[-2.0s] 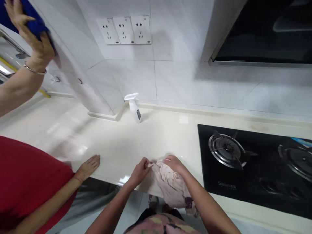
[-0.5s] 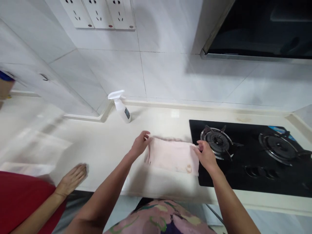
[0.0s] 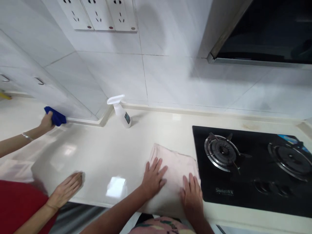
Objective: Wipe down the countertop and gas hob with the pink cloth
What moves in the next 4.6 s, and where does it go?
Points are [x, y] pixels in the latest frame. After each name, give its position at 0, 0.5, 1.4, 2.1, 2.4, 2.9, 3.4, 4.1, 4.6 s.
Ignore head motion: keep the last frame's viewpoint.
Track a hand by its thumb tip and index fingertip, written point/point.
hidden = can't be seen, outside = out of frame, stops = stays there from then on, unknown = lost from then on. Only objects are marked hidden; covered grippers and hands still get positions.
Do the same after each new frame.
pink cloth: [173, 173] [175, 134] [157, 166] [195, 138] [198, 168] [239, 201] [180, 179] [103, 172] [171, 181]
left hand: [164, 181]/[167, 169] [176, 149]/[172, 137] [122, 193]/[122, 192] [141, 186]/[139, 187] [153, 178]/[150, 178] [159, 181]/[158, 183] [137, 197]/[138, 198] [96, 195]/[100, 196] [116, 163]/[117, 160]
right hand: [182, 189]/[183, 177] [174, 135]/[182, 130] [163, 157]/[159, 151] [187, 130]/[194, 126] [187, 168]/[188, 158] [228, 197]/[238, 185] [171, 173]/[173, 160] [98, 188]/[101, 169] [168, 176]/[173, 165]

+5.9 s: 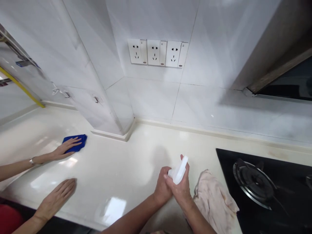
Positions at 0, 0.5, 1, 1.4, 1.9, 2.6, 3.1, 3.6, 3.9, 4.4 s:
white spray bottle: [176, 175] [178, 176] [187, 170] [197, 167] [184, 162] [178, 161] [176, 163] [173, 168] [174, 167] [143, 163]
left hand: [176, 181]/[171, 171] [183, 194]/[176, 167] [190, 192]/[179, 163] [201, 194]/[188, 164] [191, 184]/[179, 158] [183, 187]/[177, 164] [184, 190]/[174, 166] [180, 195]/[172, 169] [181, 193]/[171, 167] [150, 177]/[142, 165]
right hand: [165, 174]/[182, 157] [170, 173]/[178, 160] [180, 161]/[188, 147] [189, 159]/[194, 154] [177, 153]/[181, 143] [173, 150]/[179, 143] [170, 155]/[174, 153] [169, 159]/[176, 152] [170, 158]/[174, 156] [178, 173]/[184, 159]

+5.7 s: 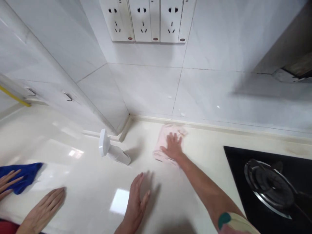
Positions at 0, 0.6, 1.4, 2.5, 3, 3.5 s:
pink cloth: [169, 143] [171, 176] [183, 191] [199, 185] [192, 168] [161, 133]
left hand: [146, 191]/[143, 176] [170, 195]/[164, 170] [181, 200]/[179, 178] [187, 181]/[185, 176] [195, 175]/[189, 159] [162, 134]/[156, 128]
right hand: [161, 147]/[168, 137] [161, 181]/[164, 171] [178, 196]/[180, 180] [209, 193]/[208, 182] [200, 176]/[204, 173] [166, 139]/[168, 132]

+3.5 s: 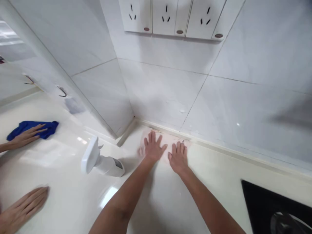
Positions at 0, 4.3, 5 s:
pink cloth: [165, 144] [241, 147] hidden
right hand: [169, 153]/[173, 144] [230, 145]/[240, 141] unknown

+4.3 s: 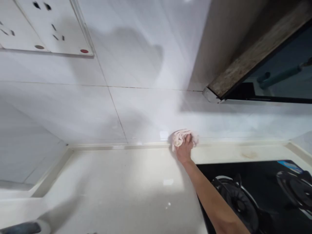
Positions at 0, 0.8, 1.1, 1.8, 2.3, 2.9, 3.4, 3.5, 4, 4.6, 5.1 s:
pink cloth: [183, 139] hidden hidden [126, 222] outside [158, 216] [161, 186] [158, 183] [119, 169] [81, 174] [146, 213]

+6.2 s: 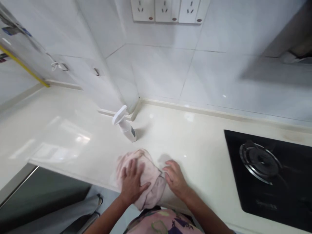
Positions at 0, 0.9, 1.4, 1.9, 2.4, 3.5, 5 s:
pink cloth: [141, 177] [205, 131] [216, 178] [175, 187] [117, 172] [155, 194] [233, 218]
left hand: [148, 182]/[144, 165] [214, 133]/[209, 125] [228, 193]/[230, 177] [184, 203]/[180, 180] [124, 167]/[109, 161] unknown
right hand: [169, 173]/[164, 171] [236, 193]/[231, 192] [244, 193]/[237, 190] [222, 206]/[217, 195] outside/[243, 229] [158, 212]/[149, 204] [244, 210]/[239, 205]

